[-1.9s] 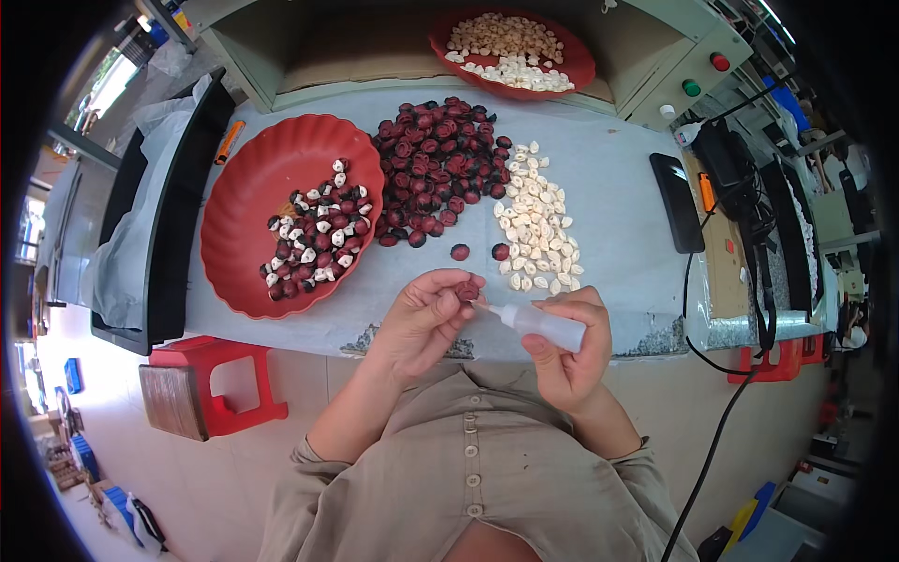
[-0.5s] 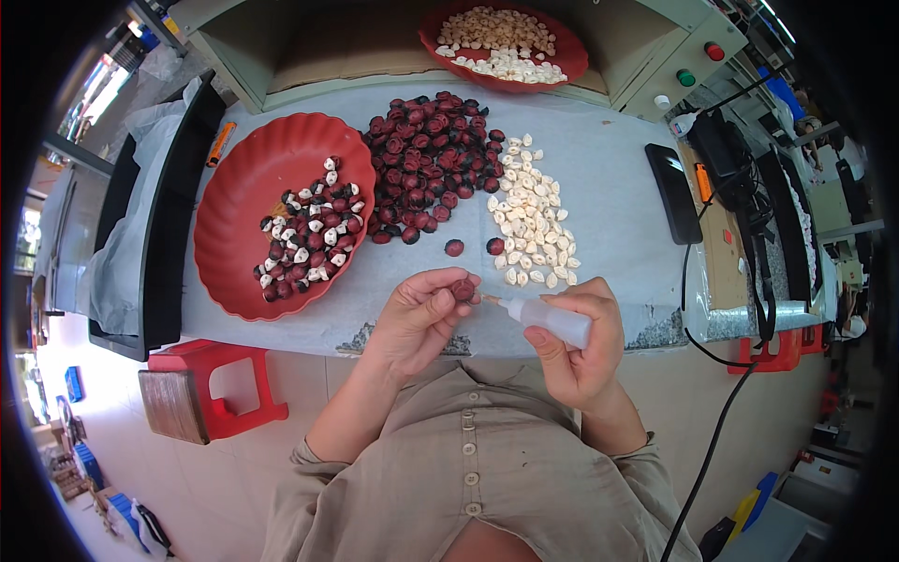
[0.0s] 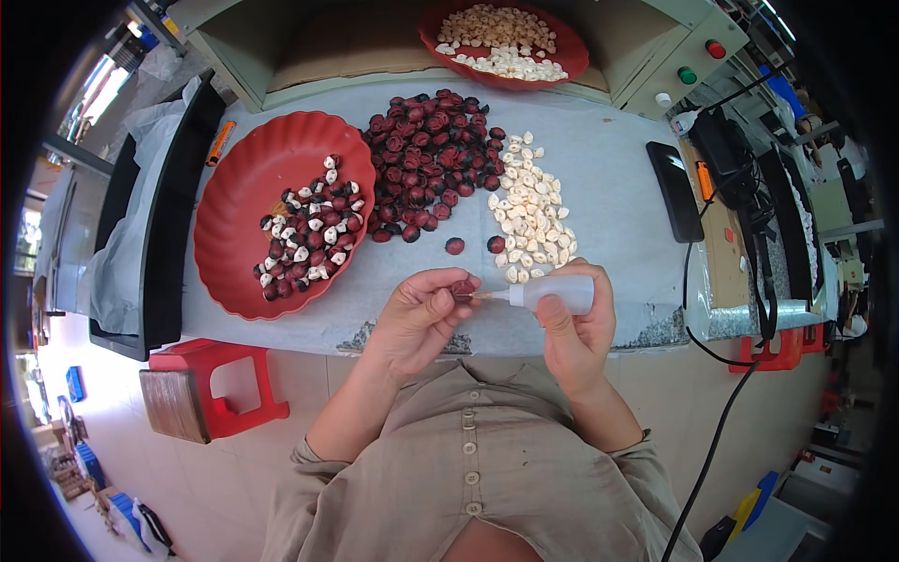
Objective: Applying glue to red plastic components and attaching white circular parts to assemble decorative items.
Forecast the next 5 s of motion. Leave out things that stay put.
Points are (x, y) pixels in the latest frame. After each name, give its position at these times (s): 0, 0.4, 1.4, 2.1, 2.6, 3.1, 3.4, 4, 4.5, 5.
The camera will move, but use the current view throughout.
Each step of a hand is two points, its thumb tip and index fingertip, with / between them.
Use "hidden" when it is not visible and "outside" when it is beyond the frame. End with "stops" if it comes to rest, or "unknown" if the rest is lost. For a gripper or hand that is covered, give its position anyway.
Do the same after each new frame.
translucent glue bottle: (553, 294) (551, 295) (624, 257) (605, 273) (609, 284) (614, 285) (554, 291) (529, 288) stops
dark red plastic cap: (462, 289) (463, 289) (463, 294) (466, 296) (467, 298) (469, 296) (478, 292) stops
small white plastic piece: hidden hidden hidden hidden hidden (583, 289) (526, 280) (500, 282) (504, 279) (488, 284)
left hand: (442, 295)/(458, 271) (443, 297)/(457, 271) (445, 300)/(459, 276) (446, 302)/(459, 278) (447, 302)/(461, 280) (450, 299)/(464, 278) (464, 293)/(477, 275) (462, 284)/(477, 271) stops
right hand: (547, 300)/(558, 277) (542, 300)/(557, 277) (617, 270)/(621, 244) (587, 275)/(593, 270) (595, 288)/(601, 280) (587, 292)/(584, 281) (532, 285)/(528, 276) (512, 272)/(505, 266) (511, 279)/(505, 271) (489, 295)/(492, 281)

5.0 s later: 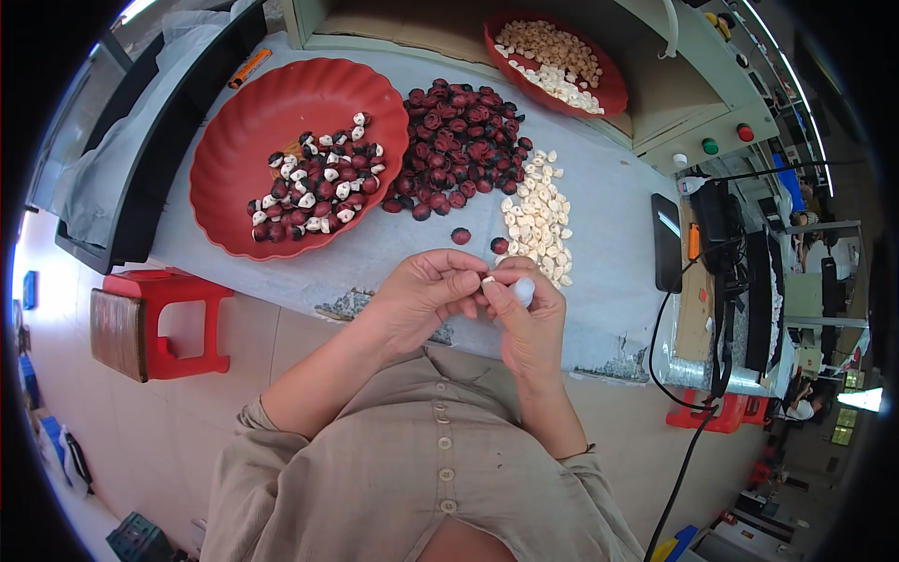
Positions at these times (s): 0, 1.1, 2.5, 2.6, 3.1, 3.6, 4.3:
translucent glue bottle: (521, 292) (576, 308) (557, 304) (559, 298) (562, 312) (552, 318) (551, 323)
dark red plastic cap: (461, 236) (461, 236) (478, 262) (479, 264) (474, 277) stops
left hand: (470, 274)/(483, 268) (470, 278)/(478, 268) (458, 263)/(480, 238) (470, 271)/(488, 255) (455, 268)/(481, 261) stops
right hand: (485, 291)/(492, 278) (557, 306)/(559, 296) (558, 310)/(563, 282) (557, 307)/(564, 282) (555, 316)/(567, 295) (538, 323)/(560, 302) (525, 327)/(558, 305)

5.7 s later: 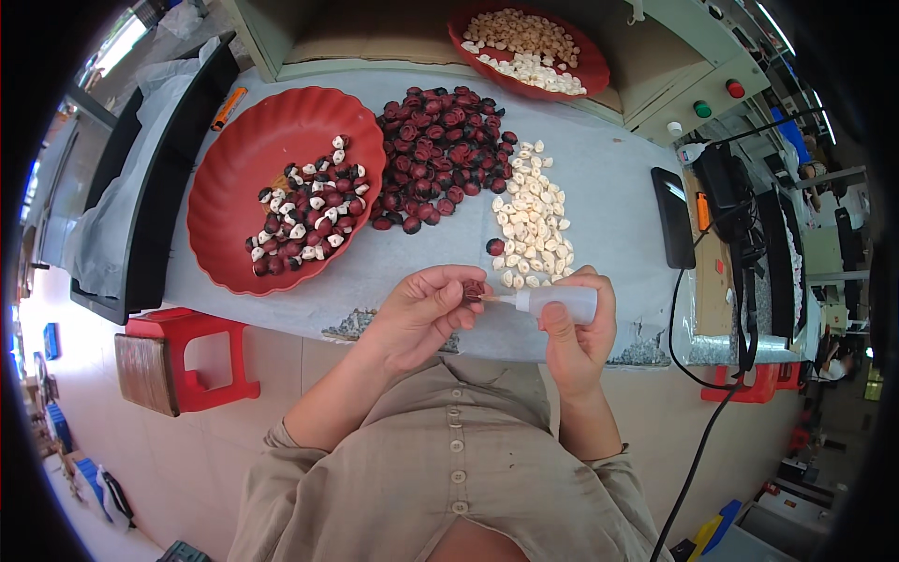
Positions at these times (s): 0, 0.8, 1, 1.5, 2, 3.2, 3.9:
translucent glue bottle: (556, 302) (628, 275) (606, 282) (612, 289) (578, 291) (551, 301) (540, 312)
small white plastic piece: hidden hidden (555, 283) (555, 283) (557, 278) (501, 290) (483, 304)
left hand: (455, 282)/(481, 273) (459, 287)/(481, 277) (455, 285)/(475, 277) (456, 287)/(475, 277) (457, 290)/(477, 280) (473, 289)/(491, 280) (478, 292)/(497, 289)
right hand: (549, 305)/(561, 287) (617, 281)/(631, 266) (611, 283)/(622, 267) (587, 285)/(591, 276) (561, 288)/(565, 275) (514, 297)/(513, 280) (505, 312)/(500, 297)

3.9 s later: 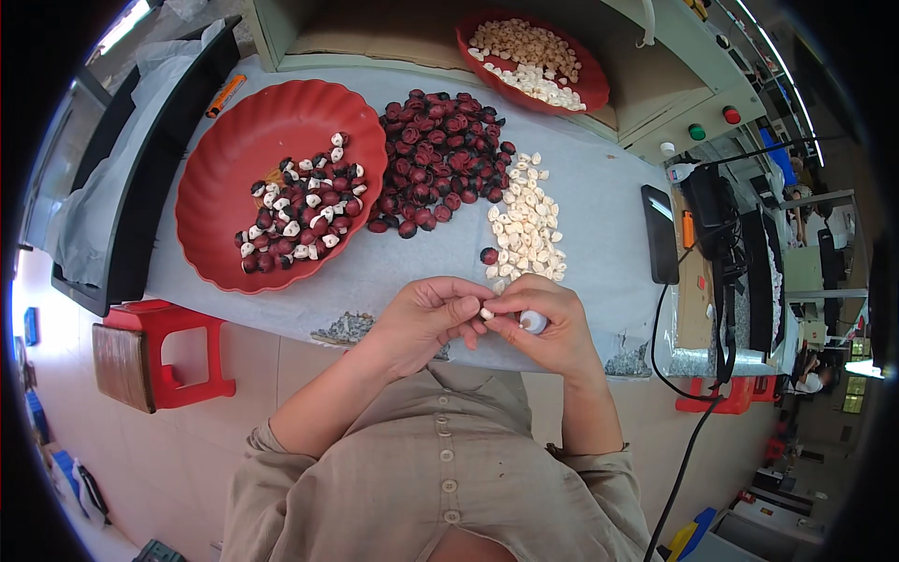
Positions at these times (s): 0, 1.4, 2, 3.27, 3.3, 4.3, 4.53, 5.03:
translucent glue bottle: (532, 322) (581, 292) (583, 299) (555, 320) (550, 322) (537, 324) stops
dark red plastic cap: (489, 256) (489, 256) (489, 256) (458, 279) (458, 280) (461, 287) stops
left hand: (473, 300)/(490, 298) (470, 302)/(482, 293) (357, 239)/(368, 213) (440, 274)/(467, 263) (439, 274)/(467, 264) (444, 283)/(472, 270) stops
right hand: (498, 321)/(494, 306) (571, 291)/(572, 268) (586, 291)/(584, 276) (545, 325)/(566, 297) (539, 327)/(560, 300) (517, 331)/(543, 303) (515, 332)/(545, 304) (515, 334)/(551, 309)

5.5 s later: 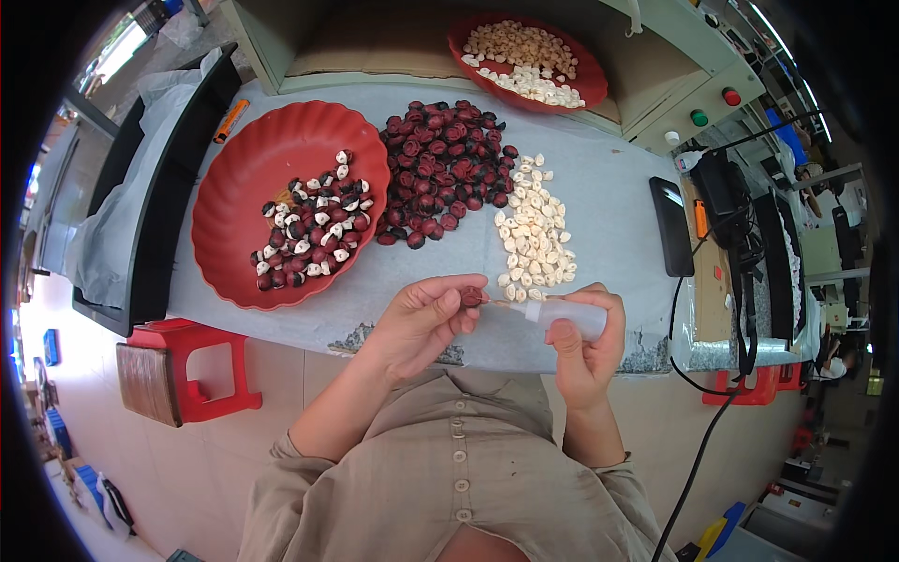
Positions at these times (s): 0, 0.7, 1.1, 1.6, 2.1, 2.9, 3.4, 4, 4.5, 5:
translucent glue bottle: (567, 316) (551, 314) (602, 296) (592, 310) (587, 315) (587, 312) (529, 306) (524, 320) (568, 299) (572, 294)
small white plastic piece: hidden hidden hidden hidden (555, 307) (556, 309) (485, 305) (481, 301) hidden hidden
right hand: (554, 322)/(570, 299) (536, 319)/(554, 295) (593, 304)/(606, 281) (570, 302)/(574, 299) (565, 312)/(573, 305) (565, 314)/(567, 300) (489, 314)/(492, 298) (496, 313)/(490, 293) (571, 281)/(569, 261) (580, 288)/(579, 269)

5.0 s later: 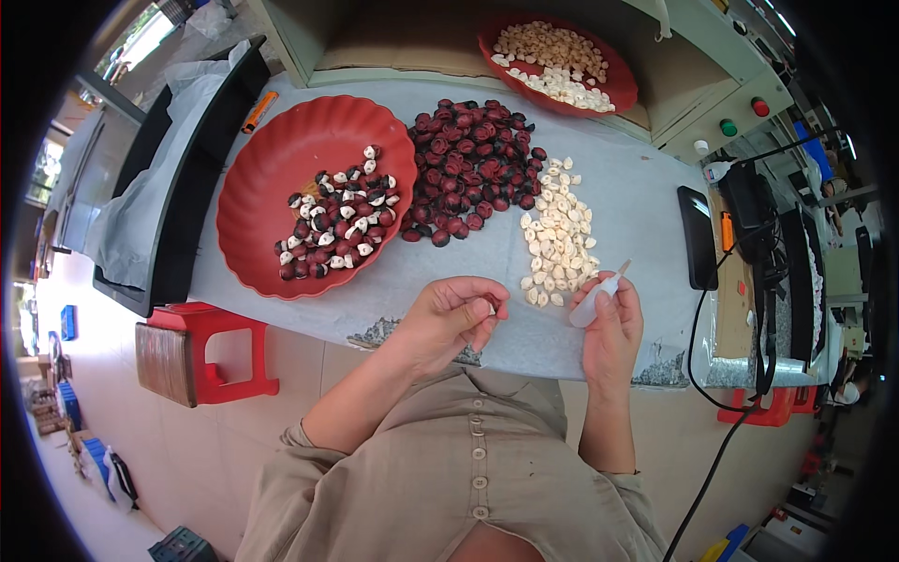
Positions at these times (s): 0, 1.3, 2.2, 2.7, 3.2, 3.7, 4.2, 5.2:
translucent glue bottle: (594, 301) (599, 302) (567, 325) (564, 329) (561, 334) (562, 337) (577, 325) (630, 299)
left hand: (488, 302)/(505, 294) (480, 254)/(485, 238) (466, 286)/(497, 283) (467, 288)/(500, 285) unknown
right hand: (603, 295)/(603, 276) (606, 296)/(608, 275) (553, 334)/(575, 309) (547, 338)/(571, 313) (541, 342)/(569, 315) (542, 341)/(574, 317) (566, 330)/(585, 306) (627, 311)/(633, 277)

